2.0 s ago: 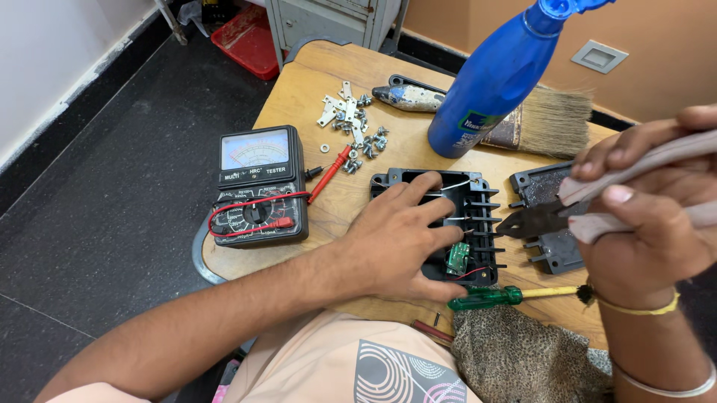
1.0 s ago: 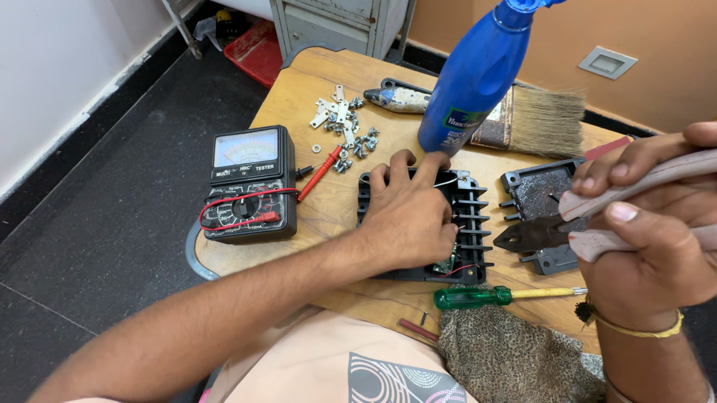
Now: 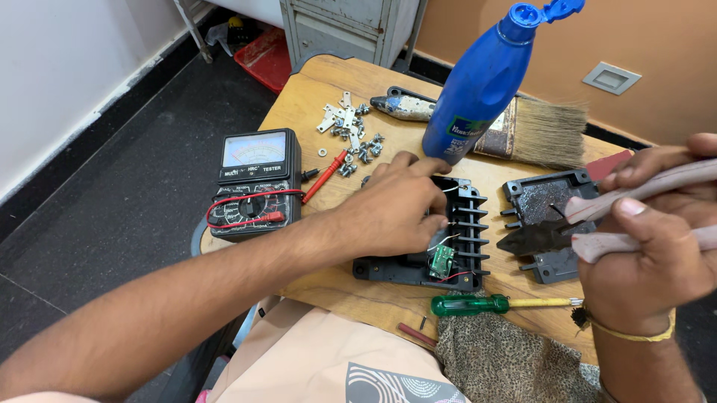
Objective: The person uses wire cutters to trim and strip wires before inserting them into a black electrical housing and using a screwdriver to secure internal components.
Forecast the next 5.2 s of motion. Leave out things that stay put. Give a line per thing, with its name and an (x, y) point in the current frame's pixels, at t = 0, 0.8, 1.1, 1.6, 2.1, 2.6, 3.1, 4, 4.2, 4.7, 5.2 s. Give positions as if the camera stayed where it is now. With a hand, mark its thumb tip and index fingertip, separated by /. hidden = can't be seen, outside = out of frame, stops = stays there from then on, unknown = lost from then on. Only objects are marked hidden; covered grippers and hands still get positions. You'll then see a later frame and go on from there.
wire cutters with pale pink handles: (562, 234) (567, 203) (576, 186) (567, 208) (561, 190) (562, 191) (569, 229) (445, 191) (494, 191) (431, 188) (399, 188)
black electrical housing with wires and green circuit board: (420, 231) (421, 218) (427, 214) (424, 225) (426, 225) (426, 221) (417, 214) (396, 219) (393, 222) (400, 227) (394, 229)
left hand: (436, 225)/(435, 224) (420, 219)/(427, 185) (422, 217)/(422, 169) (439, 195)/(441, 187) (451, 196)/(445, 190) (445, 191)/(441, 183) (401, 207)/(408, 173) (383, 249)/(347, 176) (379, 246)/(344, 177) (379, 244)/(349, 176) (378, 248)/(350, 180)
right hand: (637, 217)/(675, 160) (651, 174)/(637, 156) (657, 160)/(645, 141) (650, 202)/(643, 173) (640, 177)/(626, 159) (634, 174)/(621, 172) (658, 218)/(642, 189) (515, 177)/(519, 165) (569, 179)/(561, 152) (488, 167)/(539, 112) (433, 170)/(488, 126)

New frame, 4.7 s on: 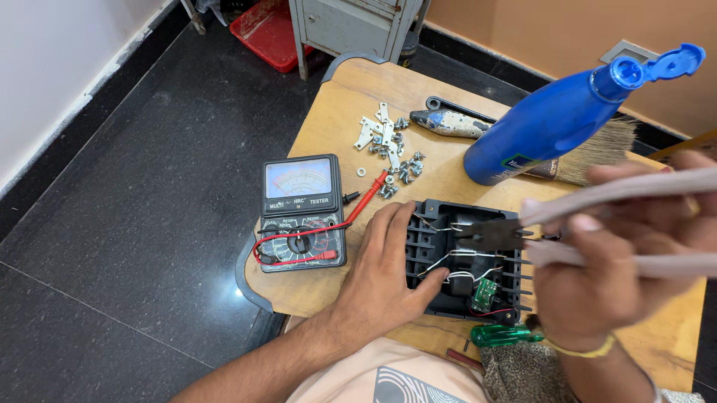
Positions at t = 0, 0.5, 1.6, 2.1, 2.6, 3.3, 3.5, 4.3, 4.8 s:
wire cutters with pale pink handles: (515, 235) (476, 230) (483, 231) (487, 231) (532, 238) (484, 280) (490, 272) (480, 284) (488, 295)
black electrical housing with wires and green circuit board: (465, 261) (459, 264) (461, 264) (464, 265) (467, 269) (465, 265) (464, 263) (466, 271) (471, 282)
left hand: (439, 275)/(408, 203) (439, 281)/(410, 208) (446, 292)/(417, 220) (425, 270)/(421, 218) (425, 275)/(417, 220) (422, 279)/(422, 266) (423, 281)/(422, 270) (420, 276)/(413, 250) (438, 355)/(439, 257)
right hand: (590, 224)/(657, 173) (518, 216)/(589, 177) (529, 221)/(571, 189) (532, 214)/(576, 179) (630, 225)/(635, 212) (539, 270)/(587, 218) (544, 266)/(604, 219) (521, 316)/(557, 273) (558, 319)/(553, 280)

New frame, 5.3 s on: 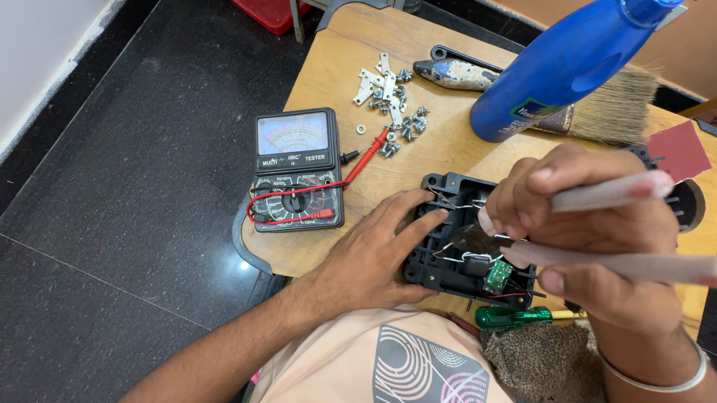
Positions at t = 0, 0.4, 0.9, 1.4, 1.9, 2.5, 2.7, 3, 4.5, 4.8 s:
wire cutters with pale pink handles: (490, 242) (491, 245) (480, 261) (484, 255) (480, 257) (480, 242) (487, 253) (485, 250) (474, 230) (474, 239)
left hand: (428, 294)/(444, 210) (428, 293)/(444, 210) (431, 293)/(446, 212) (429, 291)/(441, 211) (421, 293)/(440, 212) (420, 291)/(439, 213) (420, 292)/(439, 211) (423, 293)/(442, 212) (426, 295)/(441, 249) (427, 293)/(439, 249)
right hand: (557, 275)/(551, 180) (557, 286)/(577, 208) (542, 340)/(605, 267) (543, 292)/(598, 259) (531, 291)/(604, 248) (531, 236)/(585, 196) (533, 249)/(587, 210) (533, 251)/(596, 216) (534, 255)/(460, 111) (529, 289)/(468, 205)

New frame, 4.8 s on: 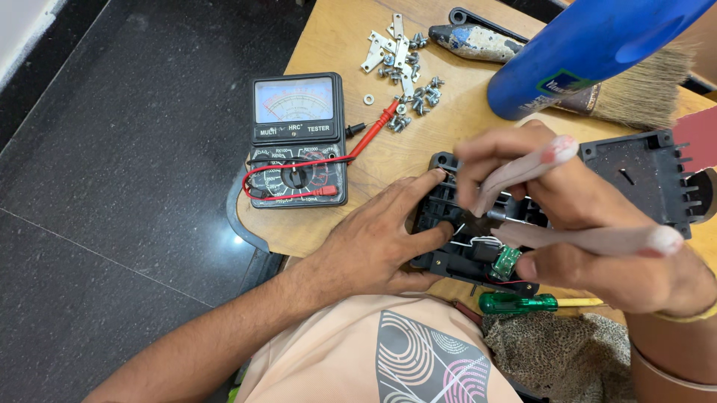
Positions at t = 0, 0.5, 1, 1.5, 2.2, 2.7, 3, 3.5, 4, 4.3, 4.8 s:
wire cutters with pale pink handles: (486, 225) (496, 230) (506, 220) (505, 228) (495, 224) (499, 220) (501, 214) (496, 213) (529, 191) (589, 223) (560, 244)
right hand: (542, 280)/(482, 189) (537, 245)/(539, 201) (569, 213)/(566, 172) (545, 229)/(539, 184) (529, 242)/(501, 205) (542, 232)/(514, 197) (553, 222)/(521, 184) (550, 211)/(515, 169) (631, 217)/(598, 108) (703, 273)/outside (605, 320)/(694, 240)

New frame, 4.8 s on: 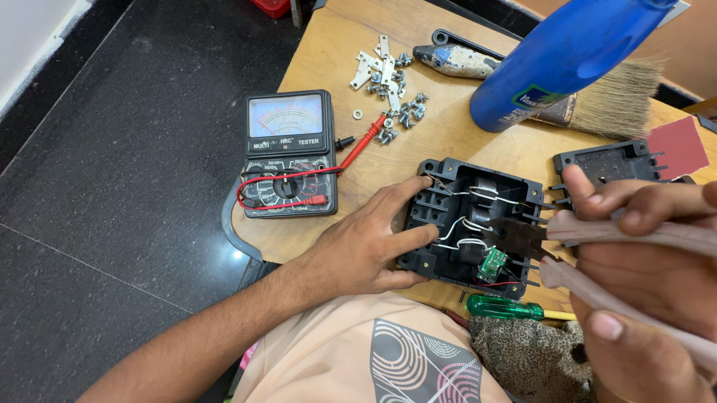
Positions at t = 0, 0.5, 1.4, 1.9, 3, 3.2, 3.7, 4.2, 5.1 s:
wire cutters with pale pink handles: (536, 242) (532, 240) (538, 191) (540, 191) (540, 202) (538, 200) (538, 209) (542, 196) (597, 173)
left hand: (416, 282)/(433, 234) (415, 281)/(432, 235) (423, 282)/(446, 244) (452, 243)/(450, 208) (452, 230)/(470, 202) (462, 219)/(469, 206) (461, 216)/(459, 202) (460, 216)/(460, 201) (444, 221)/(448, 200)
right hand: (578, 313)/(655, 234) (588, 276)/(672, 202) (637, 142)/(661, 103) (629, 141)/(661, 101) (615, 157)/(666, 107) (608, 152)/(662, 99) (596, 156)/(667, 98) (608, 147)/(684, 95) outside

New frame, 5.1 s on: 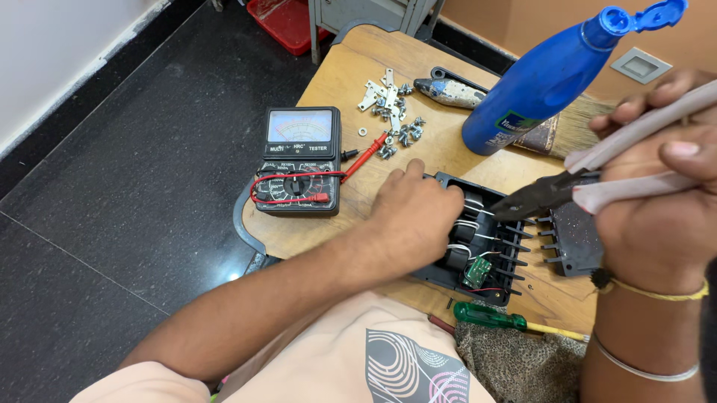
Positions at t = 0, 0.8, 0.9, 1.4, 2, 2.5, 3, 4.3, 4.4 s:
wire cutters with pale pink handles: (562, 189) (504, 181) (503, 180) (487, 184) (486, 180) (485, 183) (471, 196) (481, 208) (478, 209)
left hand: (432, 230)/(437, 212) (417, 198)/(430, 187) (417, 196)/(430, 181) (409, 202)/(426, 180) (421, 196)/(431, 184) (444, 277)/(423, 183) (427, 261)/(420, 191) stops
right hand: (658, 160)/(677, 113) (597, 163)/(659, 71) (590, 167)/(654, 77) (563, 169)/(623, 83) (578, 161)/(624, 81) (565, 163)/(613, 114) (534, 227)/(560, 147) (562, 226)/(633, 104) (560, 225)/(627, 104)

